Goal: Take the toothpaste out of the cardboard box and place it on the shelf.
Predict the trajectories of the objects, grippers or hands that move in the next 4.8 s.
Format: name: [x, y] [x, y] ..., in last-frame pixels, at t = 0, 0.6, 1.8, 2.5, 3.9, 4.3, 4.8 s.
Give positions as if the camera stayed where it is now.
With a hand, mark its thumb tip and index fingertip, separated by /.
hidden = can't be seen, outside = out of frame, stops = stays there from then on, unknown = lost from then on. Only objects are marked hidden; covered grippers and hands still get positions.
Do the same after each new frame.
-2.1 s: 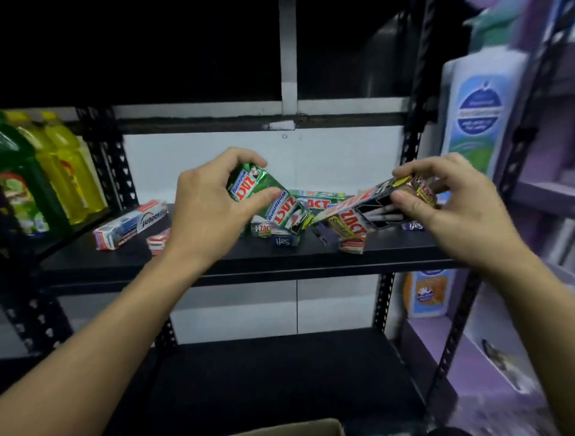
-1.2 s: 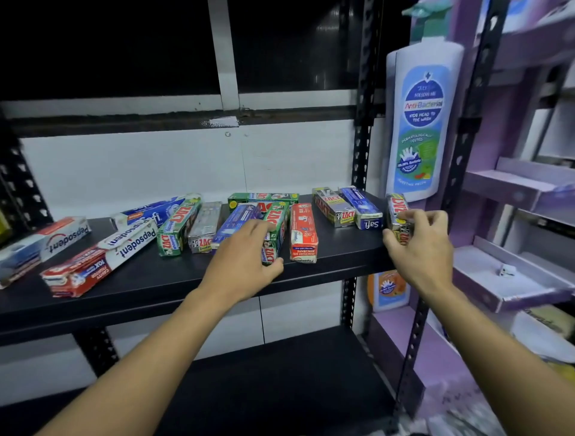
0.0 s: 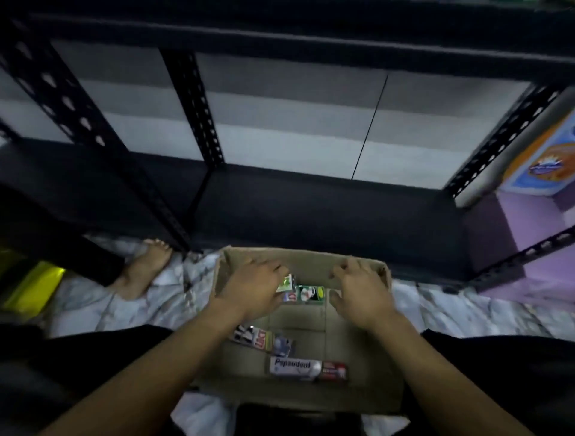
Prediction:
black Zact Smokers toothpaste box: [262, 340] [265, 338] [269, 349] [209, 178] outside outside outside
red and white Pepsodent box: [308, 369] [303, 362] [306, 364] [307, 192] outside outside outside
left hand: [286, 293]/[285, 272] [262, 348]/[260, 318] [272, 347]/[266, 339] [251, 168]/[233, 111] outside outside outside
right hand: [330, 290]/[332, 272] [316, 367]/[328, 354] [319, 365]/[325, 352] [325, 186]/[316, 151] outside outside outside

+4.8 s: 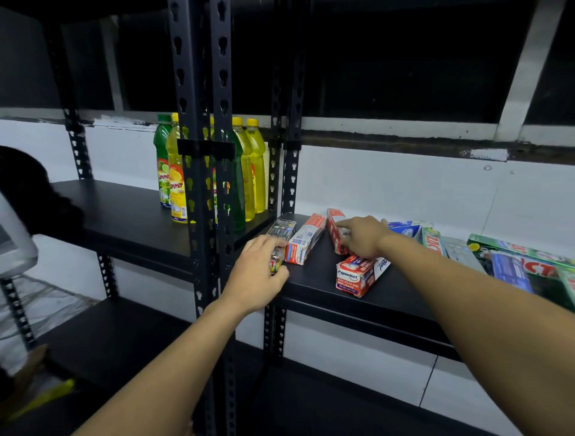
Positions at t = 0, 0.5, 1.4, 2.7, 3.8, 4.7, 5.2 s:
blue Safi toothpaste box: outside outside outside outside outside [572, 237] [561, 241]
left hand: [284, 264]/[286, 240] [340, 320]/[333, 278] outside outside outside outside outside
right hand: [342, 236]/[336, 222] [380, 306]/[371, 276] outside outside outside outside outside

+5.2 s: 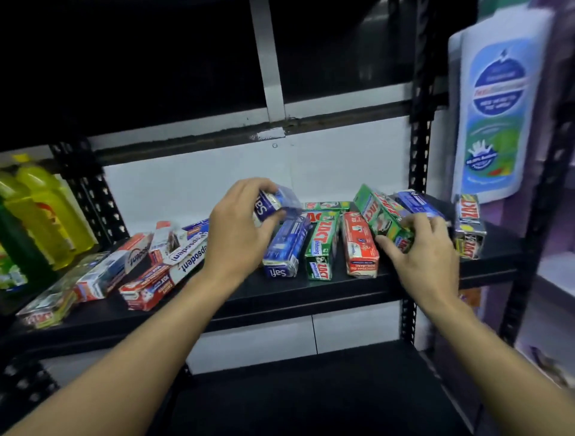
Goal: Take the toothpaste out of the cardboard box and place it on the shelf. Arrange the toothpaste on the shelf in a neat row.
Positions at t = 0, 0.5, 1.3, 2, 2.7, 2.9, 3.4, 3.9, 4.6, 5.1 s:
black Zact Smokers toothpaste box: [61, 292] [61, 292] [61, 292] [61, 292] [76, 278] [83, 272] [78, 275] [72, 291] [126, 262] [174, 278]
blue Safi toothpaste box: [275, 203] [298, 224] [304, 229] stops
green Zact toothpaste box: [385, 218] [384, 216] hidden hidden hidden hidden hidden hidden [326, 214] [326, 214]
white, blue and red Pepsodent box: [114, 266] [114, 266] [114, 266] [114, 266] [114, 266] [114, 266] [100, 269] [92, 270] [58, 264] [74, 265]
red and white Pepsodent box: [166, 274] [166, 274] [166, 274] [159, 268] [194, 251] [192, 250] [188, 266] stops
left hand: [282, 212]/[274, 193] [303, 246]/[290, 229] [257, 254]/[253, 223] [53, 308]/[41, 290] [62, 300]/[56, 281] [65, 298]/[70, 273] [63, 303]/[74, 273] [59, 314]/[59, 290] [100, 286]/[94, 269] [106, 270]/[85, 243]
right hand: [380, 237]/[406, 223] [379, 237]/[381, 219] [332, 227]/[333, 211] [95, 310]/[107, 284] [181, 280]/[181, 284] [181, 282]/[182, 285] [104, 261]/[112, 236] [92, 266]/[107, 253] [197, 269]/[217, 255] [196, 273]/[205, 249]

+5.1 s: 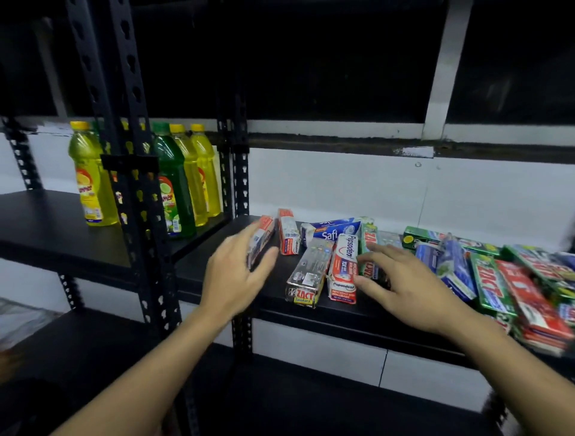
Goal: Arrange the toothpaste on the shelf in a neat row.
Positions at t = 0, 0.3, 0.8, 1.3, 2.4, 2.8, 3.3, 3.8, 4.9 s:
red and white Pepsodent box: [287, 231] [287, 231] [287, 231] [286, 230] [274, 219] [272, 218] [264, 216] [268, 215] [248, 209]
white, blue and red Pepsodent box: [261, 239] [253, 236] [233, 250] stops
left hand: [275, 249]/[260, 220] [260, 251]/[253, 230] [212, 247]/[226, 248] [232, 239]/[237, 236] [233, 238]/[236, 245] [230, 236]/[235, 245] [228, 231]/[230, 248] [229, 231]/[229, 249] [230, 235]/[234, 255]
right hand: [354, 280]/[354, 256] [316, 246]/[316, 230] [315, 223]/[312, 222] [280, 219]/[290, 210] [293, 233]/[294, 214] [294, 226]/[290, 210] [287, 224]/[283, 206] [294, 223]/[300, 210] [247, 231]/[247, 226]

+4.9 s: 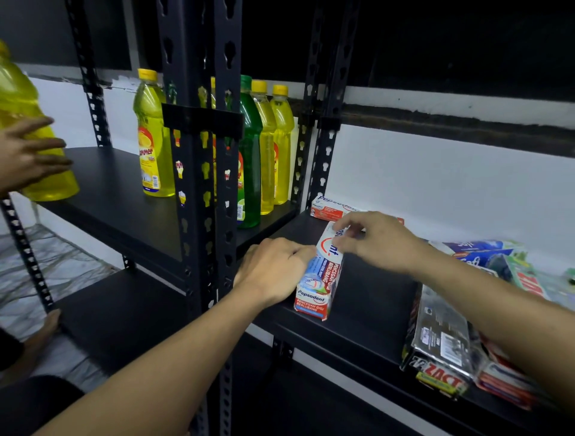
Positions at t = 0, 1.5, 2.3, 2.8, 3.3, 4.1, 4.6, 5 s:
white, blue and red Pepsodent box: [322, 270] [339, 246] [349, 239] [351, 232] [351, 230] stops
left hand: [313, 241]/[313, 268] [307, 256]/[287, 235] [307, 223]/[291, 220] [313, 221]/[303, 213] [308, 220]/[302, 204] [318, 231]/[315, 212] [317, 235]/[316, 220] [319, 234]/[318, 222]
right hand: [335, 237]/[334, 231] [381, 269]/[382, 253] [395, 254]/[409, 244] [399, 247]/[406, 240] [400, 242]/[409, 229] [397, 246]/[395, 242] [398, 246]/[394, 238] [398, 248]/[393, 244]

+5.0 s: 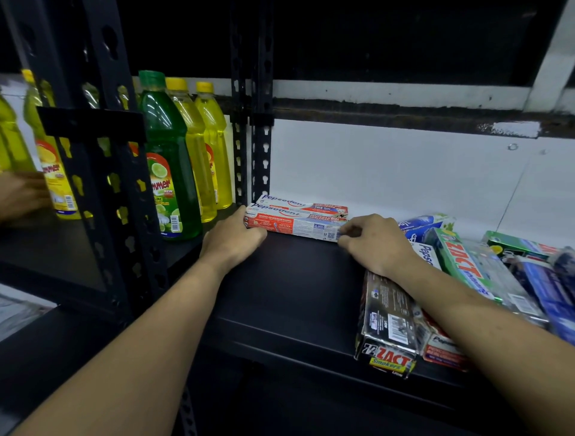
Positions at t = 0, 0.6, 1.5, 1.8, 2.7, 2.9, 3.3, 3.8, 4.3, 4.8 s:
black Zact Smokers toothpaste box: [388, 320] [388, 320] [388, 320] [388, 320] [345, 303] [369, 311] [417, 333] stops
red and white Pepsodent box: [438, 319] [438, 319] [438, 319] [447, 302] outside outside [463, 334] [344, 274] [297, 249] [295, 240]
left hand: [264, 235]/[263, 222] [265, 233]/[255, 206] [308, 248]/[311, 229] [479, 393]/[450, 328] [363, 370]/[343, 319] [398, 384]/[378, 330] [436, 391]/[404, 329] [267, 262]/[254, 237] [257, 242]/[239, 226] [253, 235]/[239, 226]
right hand: [342, 236]/[338, 233] [357, 226]/[353, 219] [457, 341]/[437, 306] [463, 355]/[439, 313] outside outside [516, 400]/[523, 343] [376, 317]/[371, 273] [337, 275]/[340, 246] [335, 257]/[354, 246]

